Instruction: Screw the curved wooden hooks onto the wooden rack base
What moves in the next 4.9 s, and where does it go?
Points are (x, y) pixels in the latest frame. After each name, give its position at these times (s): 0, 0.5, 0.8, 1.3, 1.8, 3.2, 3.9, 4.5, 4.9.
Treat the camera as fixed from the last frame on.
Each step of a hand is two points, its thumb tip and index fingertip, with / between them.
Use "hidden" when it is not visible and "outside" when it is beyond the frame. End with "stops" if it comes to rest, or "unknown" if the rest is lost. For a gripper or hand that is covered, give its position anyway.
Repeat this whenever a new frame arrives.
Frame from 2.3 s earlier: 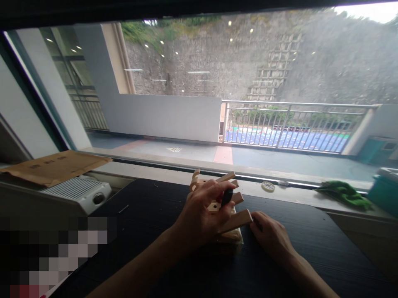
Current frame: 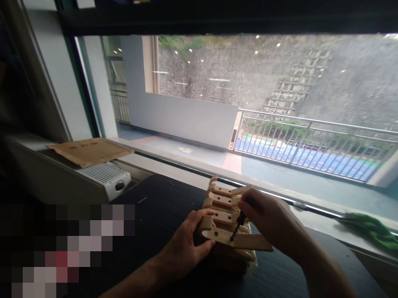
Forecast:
right hand: (239, 204)/(244, 210) (237, 209)/(242, 216) (240, 199)/(245, 209) (241, 200)/(244, 209) (243, 208)/(239, 210) (244, 213)/(237, 212) (244, 213)/(238, 211) (240, 213)/(239, 218) (243, 212)/(239, 214)

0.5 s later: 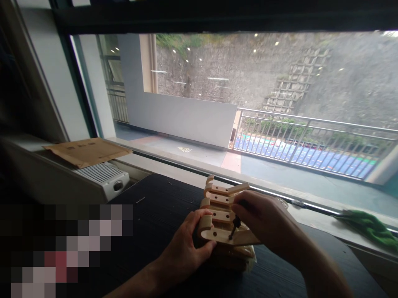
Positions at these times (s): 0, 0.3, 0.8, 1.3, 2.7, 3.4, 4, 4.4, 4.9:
right hand: (234, 207)/(239, 215) (238, 197)/(243, 207) (238, 199)/(242, 207) (241, 206)/(236, 209) (241, 211)/(234, 210) (241, 211)/(235, 209) (238, 211)/(237, 216) (240, 210)/(236, 213) (242, 209)/(238, 210)

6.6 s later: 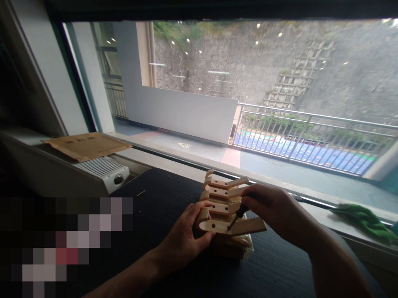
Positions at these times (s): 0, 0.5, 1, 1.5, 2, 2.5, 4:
left hand: (209, 232)/(212, 206) (209, 232)/(213, 206) (209, 232)/(213, 206) (210, 232)/(213, 206) (209, 233)/(212, 206) (210, 233)/(213, 206) (209, 239)/(214, 214)
right hand: (243, 201)/(240, 202) (238, 206)/(233, 206) (239, 195)/(239, 198) (237, 198)/(239, 204) (231, 204)/(235, 210) (238, 200)/(240, 207) (237, 199)/(242, 206)

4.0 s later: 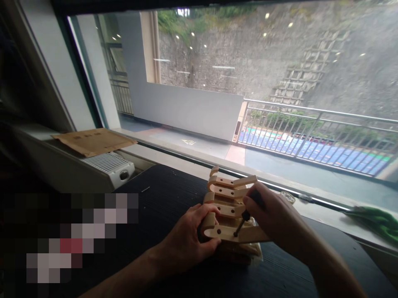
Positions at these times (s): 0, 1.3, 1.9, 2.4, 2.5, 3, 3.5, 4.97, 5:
small dark screw: (236, 234) (234, 226) (238, 233) stops
left hand: (215, 239)/(221, 213) (214, 237)/(217, 208) stops
right hand: (245, 199)/(251, 206) (245, 209)/(251, 215) (244, 198)/(245, 200) (247, 195)/(251, 201) (246, 198)/(248, 200) (244, 198)/(250, 204) (247, 201)/(251, 206) (250, 200)/(253, 208) (250, 199)/(254, 207)

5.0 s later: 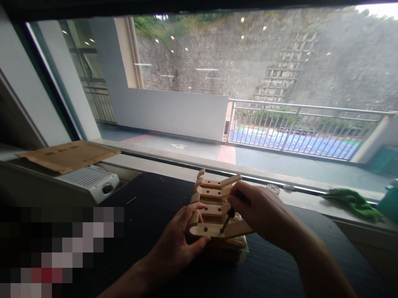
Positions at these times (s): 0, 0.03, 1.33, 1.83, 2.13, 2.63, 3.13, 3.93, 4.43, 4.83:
black-handled screwdriver: (231, 211) (232, 211) (227, 216) (230, 213) (226, 217) (230, 213) (226, 213) (228, 215) (232, 209) (230, 215)
right hand: (231, 198)/(235, 205) (231, 197)/(235, 204) (226, 207)/(226, 212) (228, 197)/(236, 208) (221, 212)/(223, 220) (227, 194)/(237, 206) (220, 199)/(229, 207) (226, 200)/(231, 208) (228, 195)/(231, 201) (228, 202)/(237, 212)

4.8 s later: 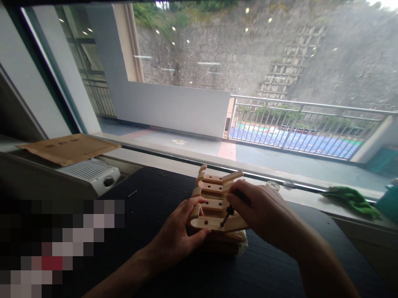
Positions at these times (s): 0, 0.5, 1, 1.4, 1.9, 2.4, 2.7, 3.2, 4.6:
right hand: (230, 196)/(238, 206) (231, 197)/(234, 205) (228, 200)/(232, 209) (233, 186)/(236, 195) (222, 209)/(223, 214) (227, 188)/(236, 202) (225, 206)/(223, 207) (228, 190)/(235, 198) (227, 197)/(231, 204)

